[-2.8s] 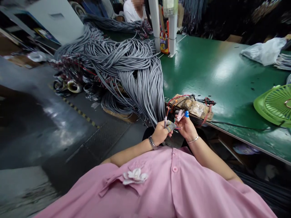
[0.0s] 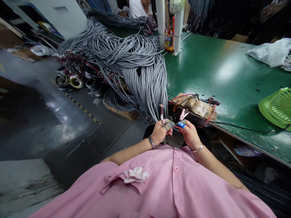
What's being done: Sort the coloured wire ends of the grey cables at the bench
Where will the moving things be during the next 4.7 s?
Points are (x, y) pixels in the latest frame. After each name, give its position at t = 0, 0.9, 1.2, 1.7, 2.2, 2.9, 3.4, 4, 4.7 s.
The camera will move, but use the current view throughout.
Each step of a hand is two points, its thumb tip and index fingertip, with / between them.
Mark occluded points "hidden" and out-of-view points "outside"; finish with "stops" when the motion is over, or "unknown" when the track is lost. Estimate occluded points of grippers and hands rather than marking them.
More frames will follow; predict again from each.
grey cable with coloured wire ends: (162, 121) (168, 121) (167, 121) (167, 120) (167, 122) (171, 127) (166, 120) (170, 120) (172, 128)
left hand: (174, 122)/(171, 128) (179, 123)/(176, 128) (178, 125)/(175, 130) (177, 121)/(175, 127) (177, 123)/(175, 128) (180, 133)/(175, 135) (177, 121)/(174, 127) (180, 122)/(176, 126) (179, 134)/(176, 135)
right hand: (180, 124)/(181, 126) (187, 111)/(182, 114) (193, 110)/(182, 114) (189, 110)/(182, 114) (193, 111)/(182, 115) (178, 125)/(178, 126) (186, 112)/(183, 117) (190, 109)/(182, 113) (177, 126)/(177, 127)

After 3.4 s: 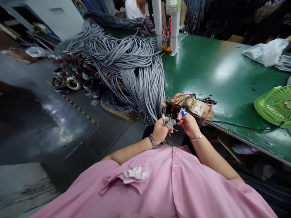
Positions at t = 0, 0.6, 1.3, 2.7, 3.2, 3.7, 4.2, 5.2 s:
grey cable with coloured wire ends: (164, 120) (168, 120) (170, 128) (160, 121) stops
left hand: (175, 120)/(172, 126) (177, 121)/(173, 125) (177, 133)/(174, 134) (171, 124)/(170, 129) stops
right hand: (183, 111)/(181, 117) (187, 109)/(180, 113) (175, 126)/(175, 126) (173, 123)/(174, 124) (172, 120)/(172, 121) (174, 122)/(173, 122) (173, 123)/(174, 124) (174, 122)/(175, 119)

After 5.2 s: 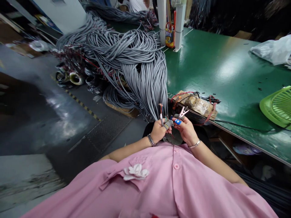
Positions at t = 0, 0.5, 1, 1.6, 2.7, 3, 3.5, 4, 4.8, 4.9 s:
grey cable with coloured wire ends: (161, 119) (161, 119) (163, 121) (163, 121) (168, 116) (168, 117) (167, 118) (170, 118) (169, 120) (168, 122)
left hand: (172, 122)/(170, 128) (172, 121)/(170, 128) (174, 124)/(171, 128) (173, 123)/(170, 128) (181, 121)/(177, 126) (181, 121)/(176, 127) (178, 122)/(176, 127) (181, 121)/(178, 125) (180, 123)/(177, 126) (180, 124)/(177, 127)
right hand: (176, 120)/(177, 117) (175, 121)/(177, 118) (175, 121)/(178, 118) (176, 120)/(179, 119) (189, 108)/(182, 112) (191, 109)/(182, 112) (189, 110)/(182, 112) (188, 109)/(183, 112) (191, 108)/(183, 111) (191, 108)/(182, 111)

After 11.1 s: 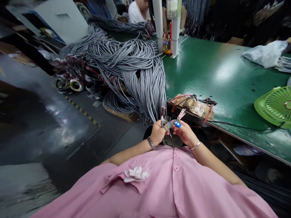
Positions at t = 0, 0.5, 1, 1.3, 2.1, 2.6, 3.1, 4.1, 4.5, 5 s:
grey cable with coloured wire ends: (162, 121) (162, 123) (167, 121) (169, 121) (165, 124) (168, 127) (165, 127) (170, 136) (174, 137) (172, 133)
left hand: (172, 123)/(168, 126) (173, 125)/(169, 129) (177, 121)/(173, 125) (179, 122)/(174, 126) (175, 128)/(170, 132) (176, 130)/(171, 134) (174, 130)/(169, 134) (178, 142)/(176, 140) (179, 141)/(176, 144) (177, 135)/(174, 140)
right hand: (175, 123)/(173, 122) (177, 122)/(178, 125) (185, 113)/(181, 117) (185, 111)/(180, 113) (177, 126)/(174, 124) (174, 127)/(175, 127) (182, 122)/(182, 123) (177, 138)/(178, 138) (177, 133)/(178, 134) (176, 131)/(176, 131)

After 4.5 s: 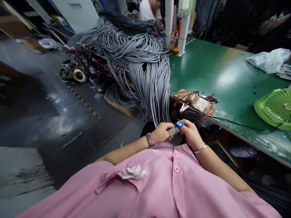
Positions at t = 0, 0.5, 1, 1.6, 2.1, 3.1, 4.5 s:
grey cable with coloured wire ends: (174, 128) (173, 125) (171, 120) (172, 117) (173, 119) (172, 117) (174, 115)
left hand: (179, 131)/(175, 135) (177, 126)/(174, 132) (173, 120)/(172, 124) (174, 116)/(171, 119) (176, 122)/(173, 124) (175, 116)/(173, 121) (177, 114)/(176, 118)
right hand: (177, 124)/(178, 126) (176, 122)/(177, 123) (177, 121)/(178, 123) (179, 118)/(178, 119) (176, 117)/(176, 119) (189, 108)/(181, 113) (187, 104)/(181, 108)

